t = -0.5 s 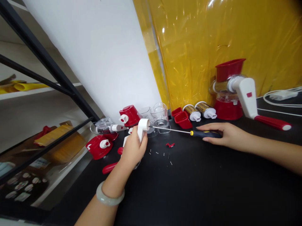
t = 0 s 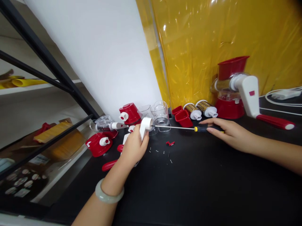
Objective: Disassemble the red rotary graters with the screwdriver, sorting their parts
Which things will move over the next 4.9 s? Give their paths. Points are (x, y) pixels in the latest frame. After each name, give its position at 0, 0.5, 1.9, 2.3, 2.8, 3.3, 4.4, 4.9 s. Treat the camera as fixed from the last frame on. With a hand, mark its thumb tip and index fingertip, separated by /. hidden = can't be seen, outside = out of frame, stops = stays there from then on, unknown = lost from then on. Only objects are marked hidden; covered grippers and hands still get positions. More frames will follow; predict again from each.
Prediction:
black and yellow screwdriver: (192, 129) (193, 132) (193, 134) stops
right hand: (207, 130)/(201, 125) (204, 131)/(203, 135) (204, 135)/(198, 133) (203, 142)/(205, 137) (203, 141)/(201, 137) (204, 138)/(202, 132) (204, 140)/(202, 132) (205, 140)/(204, 134)

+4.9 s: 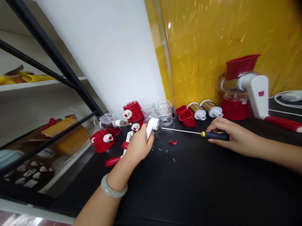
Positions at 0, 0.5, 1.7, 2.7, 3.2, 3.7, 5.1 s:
black and yellow screwdriver: (199, 133) (200, 132) (200, 137) (200, 137) (200, 137) (200, 137) (201, 141)
white grater crank handle: (151, 128) (151, 129) (153, 132) (144, 127) (144, 128) (143, 127) (137, 131)
left hand: (152, 133)/(151, 131) (152, 134)/(151, 131) (156, 140)/(155, 133) (152, 130)/(149, 128) (152, 131)/(150, 127) (150, 131)/(148, 126) (146, 132)/(139, 121)
right hand: (209, 140)/(208, 134) (210, 138)/(209, 134) (210, 142)/(210, 138) (215, 145)/(208, 136) (214, 145)/(207, 136) (215, 146)/(209, 137) (215, 149)/(209, 142)

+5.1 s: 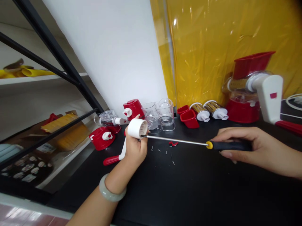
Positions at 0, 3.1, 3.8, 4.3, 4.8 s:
black and yellow screwdriver: (204, 144) (201, 130) (205, 127) (205, 132) (206, 133)
white grater crank handle: (136, 131) (141, 123) (142, 126) (140, 125) (138, 124)
left hand: (145, 132)/(139, 120) (146, 130)/(142, 123) (150, 130)/(146, 127) (148, 130)/(144, 125) (146, 131)/(140, 126)
right hand: (219, 155)/(212, 146) (227, 124)/(224, 135) (246, 119)/(234, 122) (242, 146)/(256, 136) (238, 145)/(241, 137)

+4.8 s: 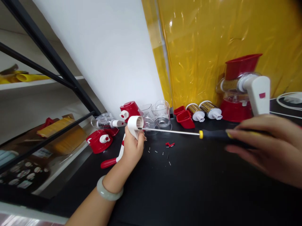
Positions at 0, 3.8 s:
left hand: (142, 133)/(136, 128) (137, 134)/(127, 125)
right hand: (226, 145)/(229, 137) (225, 138)/(236, 114)

